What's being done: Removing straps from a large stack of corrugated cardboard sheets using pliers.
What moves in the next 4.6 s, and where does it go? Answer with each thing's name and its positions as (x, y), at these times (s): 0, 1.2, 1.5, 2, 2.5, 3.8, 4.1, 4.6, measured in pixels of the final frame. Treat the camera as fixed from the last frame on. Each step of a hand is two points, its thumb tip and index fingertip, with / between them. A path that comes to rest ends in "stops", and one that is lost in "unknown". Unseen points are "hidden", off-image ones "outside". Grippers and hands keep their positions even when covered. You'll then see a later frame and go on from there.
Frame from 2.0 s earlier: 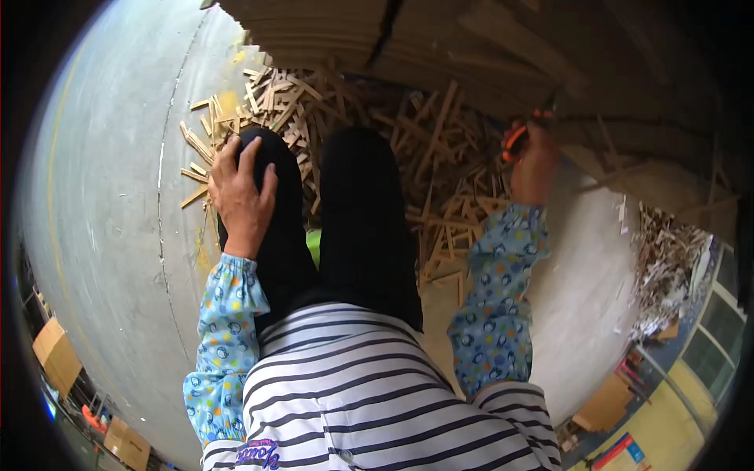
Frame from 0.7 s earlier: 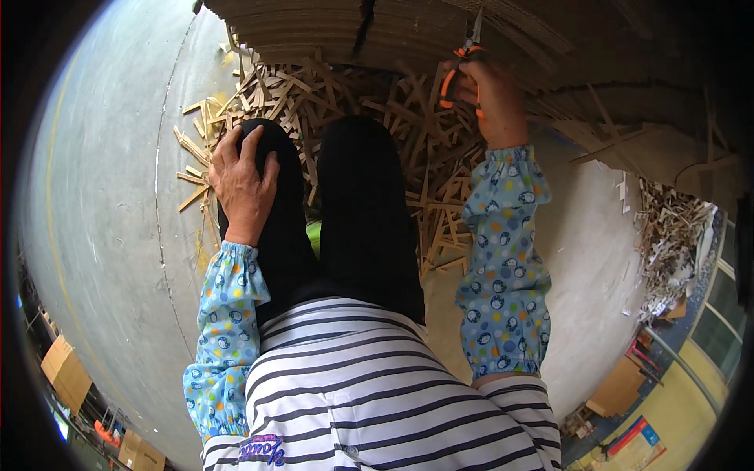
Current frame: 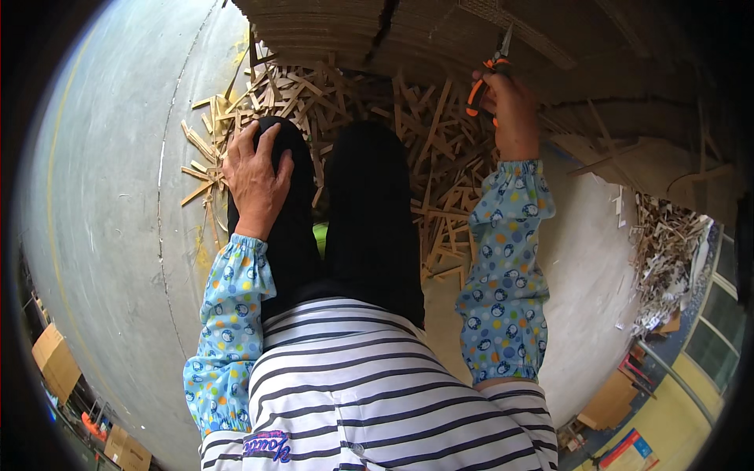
orange and black needle-nose pliers: (495, 71) (435, 138) (474, 51) (487, 38) (544, 108) (521, 76) (470, 57) (550, 94)
left hand: (284, 153)/(276, 124) (277, 150)/(268, 124) (277, 151)/(269, 124) (278, 150)/(269, 123) (274, 148)/(264, 121) (276, 147)/(266, 121) (272, 149)/(260, 124) (275, 146)/(265, 120)
right hand: (490, 73)/(482, 69) (429, 148)/(425, 150) (466, 58)/(451, 55) (480, 42)/(464, 36) (531, 111)/(528, 115) (524, 86)/(506, 68) (478, 66)/(459, 67) (538, 96)/(536, 109)

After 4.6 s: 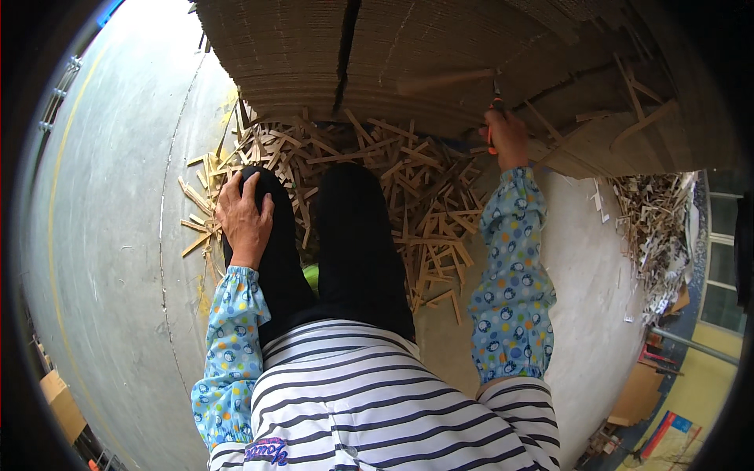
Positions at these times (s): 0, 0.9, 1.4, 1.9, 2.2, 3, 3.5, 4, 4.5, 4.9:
orange and black needle-nose pliers: (495, 111) (518, 86) (527, 97) (528, 87) (553, 67) (483, 71) (455, 89) (530, 81) (559, 93) (509, 103)
right hand: (484, 115)/(486, 128) (503, 88)/(492, 88) (527, 103)/(515, 91) (525, 93)/(508, 86) (553, 67)/(534, 63) (480, 80)/(463, 74) (456, 98)/(442, 89) (527, 76)/(507, 77) (559, 97)/(545, 86) (517, 107)/(503, 103)

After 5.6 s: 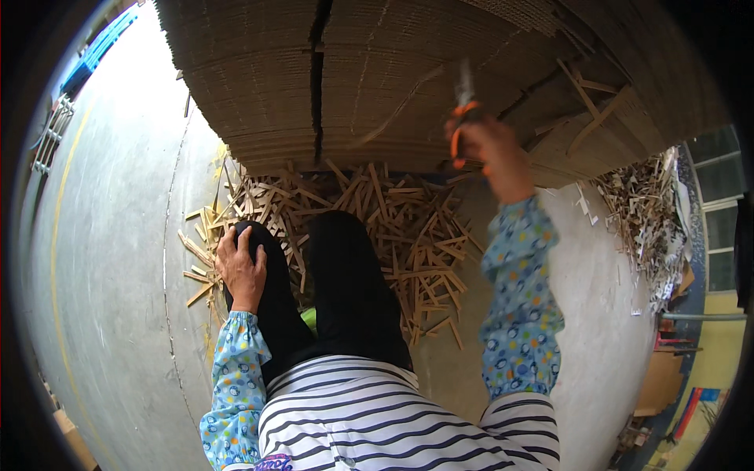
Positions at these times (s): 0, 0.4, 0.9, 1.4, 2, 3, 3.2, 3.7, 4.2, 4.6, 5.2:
orange and black needle-nose pliers: (467, 118) (512, 65) (414, 152) (505, 61) (550, 81) (446, 139) (416, 189) (486, 19) (510, 28) (408, 149) (557, 42)
right hand: (465, 125)/(454, 124) (510, 65)/(496, 65) (420, 161)/(408, 161) (509, 71)/(495, 70) (553, 84)/(538, 77) (462, 147)/(452, 155) (416, 204)/(412, 206) (482, 15)/(463, 30) (510, 24)/(492, 26) (419, 153)/(416, 162) (561, 36)/(540, 35)

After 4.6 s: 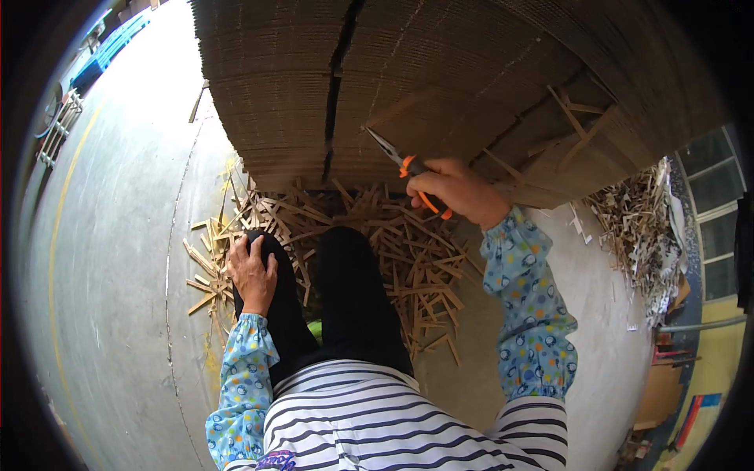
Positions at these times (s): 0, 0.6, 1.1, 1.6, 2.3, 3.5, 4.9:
orange and black needle-nose pliers: (411, 168) (541, 69) (536, 71) (408, 204) (531, 73) (544, 232) (588, 117)
left hand: (270, 257)/(260, 238) (268, 259)/(258, 240) (269, 258)/(259, 238) (241, 131)/(224, 108) outside outside outside
right hand: (420, 172)/(418, 180) (543, 64)/(527, 63) (533, 61)/(522, 65) (406, 211)/(403, 218) (538, 77)/(521, 81) (540, 234)/(533, 243) (588, 117)/(576, 113)

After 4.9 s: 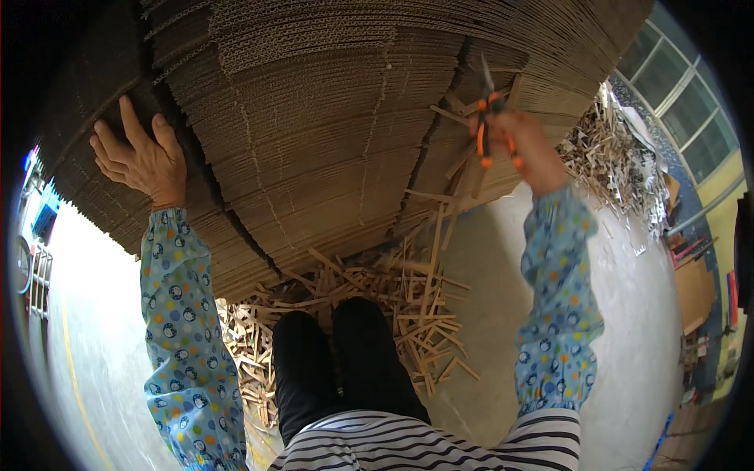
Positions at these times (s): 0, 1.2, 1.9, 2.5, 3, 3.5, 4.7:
orange and black needle-nose pliers: (491, 112) (388, 262) (416, 90) (379, 247) (386, 144) (445, 77) (361, 243)
left hand: (163, 114)/(130, 94) (171, 115)/(140, 98) (180, 110)/(153, 89) (164, 117)/(137, 99) (172, 112)/(141, 95) (175, 109)/(149, 90) (162, 113)/(130, 92)
right hand: (489, 114)/(477, 112) (397, 281)/(391, 285) (420, 87)/(406, 96) (387, 260)/(378, 258) (387, 165)/(382, 162) (439, 71)/(423, 75) (371, 265)/(369, 260)

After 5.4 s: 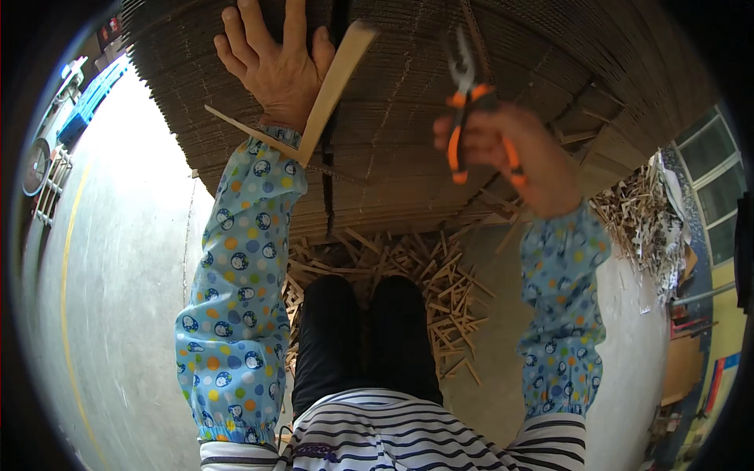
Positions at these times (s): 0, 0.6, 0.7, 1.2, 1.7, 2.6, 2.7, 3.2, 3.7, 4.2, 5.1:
orange and black needle-nose pliers: (472, 106) (489, 153) (523, 147) (603, 122) (505, 285) (489, 250) (479, 263) (610, 111) (582, 188) (605, 114) (565, 90)
right hand: (476, 114)/(446, 120) (495, 167)/(466, 156) (528, 157)/(502, 146) (601, 117)/(592, 118) (518, 285)/(514, 285) (510, 242)/(508, 247) (493, 266)/(493, 271) (610, 102)/(596, 106) (588, 197)/(572, 193) (604, 109)/(593, 115) (578, 77)/(549, 89)

